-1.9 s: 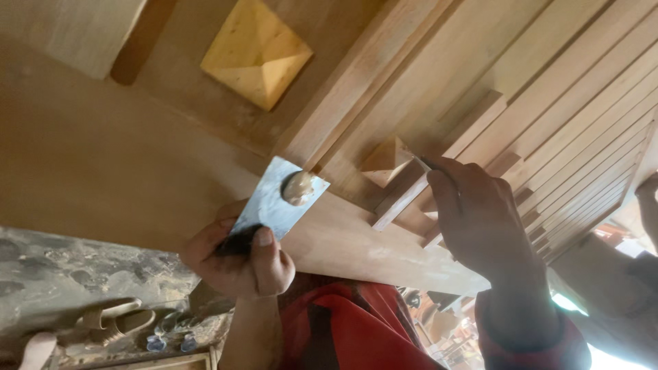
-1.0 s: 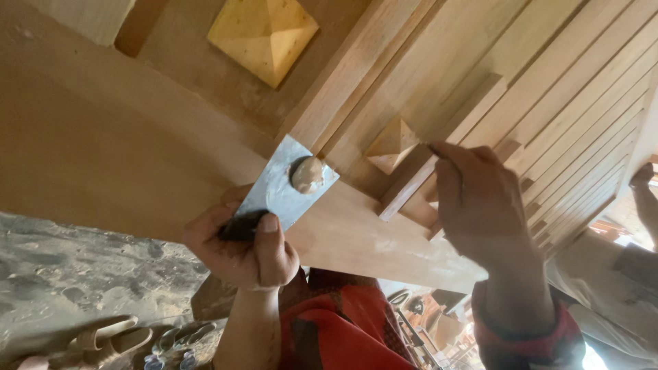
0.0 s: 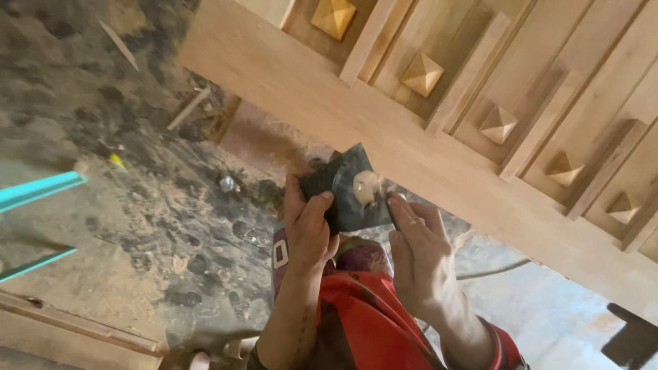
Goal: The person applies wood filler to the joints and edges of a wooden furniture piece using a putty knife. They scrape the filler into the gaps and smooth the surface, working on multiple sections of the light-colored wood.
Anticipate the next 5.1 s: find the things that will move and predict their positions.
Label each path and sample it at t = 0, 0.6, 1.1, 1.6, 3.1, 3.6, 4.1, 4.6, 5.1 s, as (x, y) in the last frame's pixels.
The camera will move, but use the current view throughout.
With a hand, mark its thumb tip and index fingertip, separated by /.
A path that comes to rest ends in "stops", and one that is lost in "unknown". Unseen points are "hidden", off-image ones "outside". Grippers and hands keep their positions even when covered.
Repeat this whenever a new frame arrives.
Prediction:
wide metal scraper with a blob of wood filler: (347, 191) (178, 134) (177, 0) outside (331, 14) (336, 14) (333, 8) outside outside
small rectangular metal putty scraper: (395, 206) (259, 145) (209, 15) outside (422, 67) (426, 77) (424, 78) (422, 76) outside
left hand: (327, 197)/(318, 170) (150, 129)/(154, 90) outside outside outside/(335, 22) outside/(343, 26) outside/(339, 21) outside outside
right hand: (399, 233)/(397, 199) (235, 208)/(214, 165) (193, 62)/(202, 20) (352, 26)/(353, 2) (422, 68)/(425, 69) (408, 70)/(422, 67) (427, 80)/(425, 84) (428, 76)/(426, 82) outside

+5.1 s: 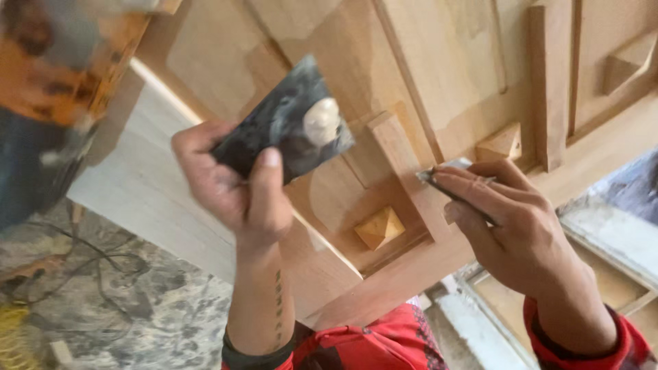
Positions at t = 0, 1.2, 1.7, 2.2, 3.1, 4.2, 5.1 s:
wide metal scraper with a blob of wood filler: (285, 125) (269, 202) (272, 199) (303, 220) (298, 246) (293, 249) (290, 281)
small rectangular metal putty scraper: (450, 180) (457, 212) (472, 250) (422, 254) (380, 252) (391, 263) (399, 248)
left hand: (261, 148)/(230, 125) (235, 215)/(225, 222) (223, 203)/(232, 215) (258, 223)/(260, 224) (288, 256)/(269, 245) (285, 260)/(268, 248) (276, 274)/(242, 275)
right hand: (452, 210)/(442, 174) (468, 231)/(452, 213) (461, 274)/(454, 257) (419, 277)/(406, 262) (390, 262)/(375, 245) (377, 285)/(363, 270) (394, 265)/(378, 258)

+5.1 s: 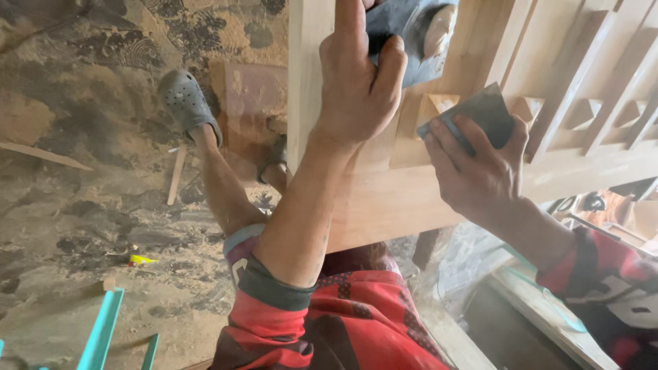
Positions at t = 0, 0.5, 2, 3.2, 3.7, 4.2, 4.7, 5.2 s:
wide metal scraper with a blob of wood filler: (413, 39) (403, 54) hidden outside outside outside outside outside
small rectangular metal putty scraper: (471, 120) (470, 114) hidden (472, 135) (456, 136) (473, 124) (473, 112) (459, 131)
left hand: (390, 31)/outside (381, 46)/(371, 6) unknown

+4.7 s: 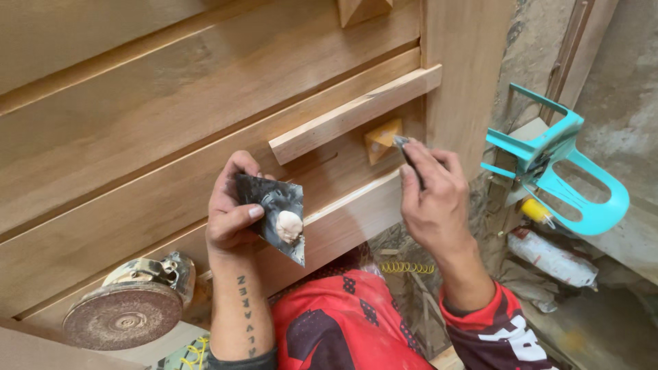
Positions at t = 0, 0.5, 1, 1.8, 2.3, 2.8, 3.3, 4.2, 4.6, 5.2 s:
small rectangular metal putty scraper: (409, 155) (421, 146) (391, 149) (413, 148) (421, 148) (417, 148) (410, 149) (409, 150) (412, 161) (416, 148)
left hand: (258, 208)/(251, 174) (260, 208)/(255, 173) (259, 208)/(255, 172) (257, 208)/(253, 179) (256, 206)/(252, 179) (259, 211)/(255, 181) (256, 208)/(253, 181) (254, 210)/(250, 184) (256, 213)/(252, 187) (255, 214)/(251, 190)
right hand: (407, 169)/(410, 144) (393, 173)/(390, 149) (396, 166)/(390, 144) (388, 166)/(399, 139) (430, 155)/(424, 144) (428, 144)/(422, 136) (413, 153)/(407, 141) (415, 167)/(412, 150) (424, 150)/(417, 143) (421, 155)/(414, 137)

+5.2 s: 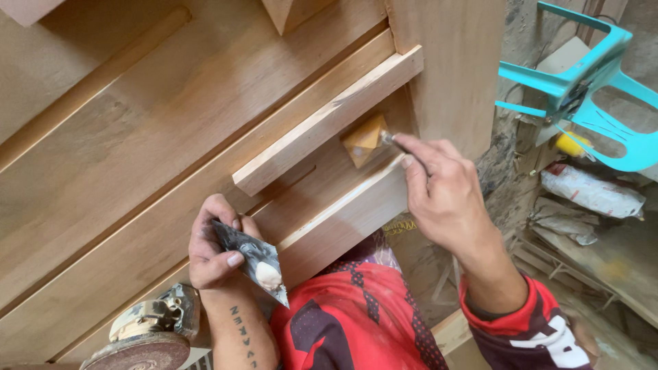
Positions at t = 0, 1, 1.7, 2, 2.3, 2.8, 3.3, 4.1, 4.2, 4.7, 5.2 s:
wide metal scraper with a blob of wood filler: (253, 260) (259, 254) (262, 256) (259, 252) (263, 252) (262, 249) (266, 242) (266, 242) stops
small rectangular metal putty scraper: (404, 152) (404, 149) (412, 156) (397, 157) (395, 159) (409, 184) (431, 141) (437, 84) (444, 87) (371, 132) (444, 107)
left hand: (237, 253)/(230, 224) (241, 252)/(237, 220) (242, 251)/(236, 218) (242, 250)/(237, 217) (243, 250)/(236, 216) (241, 250)/(232, 209) (244, 248)/(227, 208) (246, 245)/(233, 203) stops
right hand: (410, 160)/(401, 138) (415, 146)/(408, 129) (424, 146)/(411, 135) (409, 147)/(401, 134) (408, 154)/(399, 138) (407, 194)/(403, 168) (414, 162)/(410, 129) (402, 122)/(394, 95) (405, 124)/(397, 97) (371, 145)/(363, 116) (411, 131)/(403, 100)

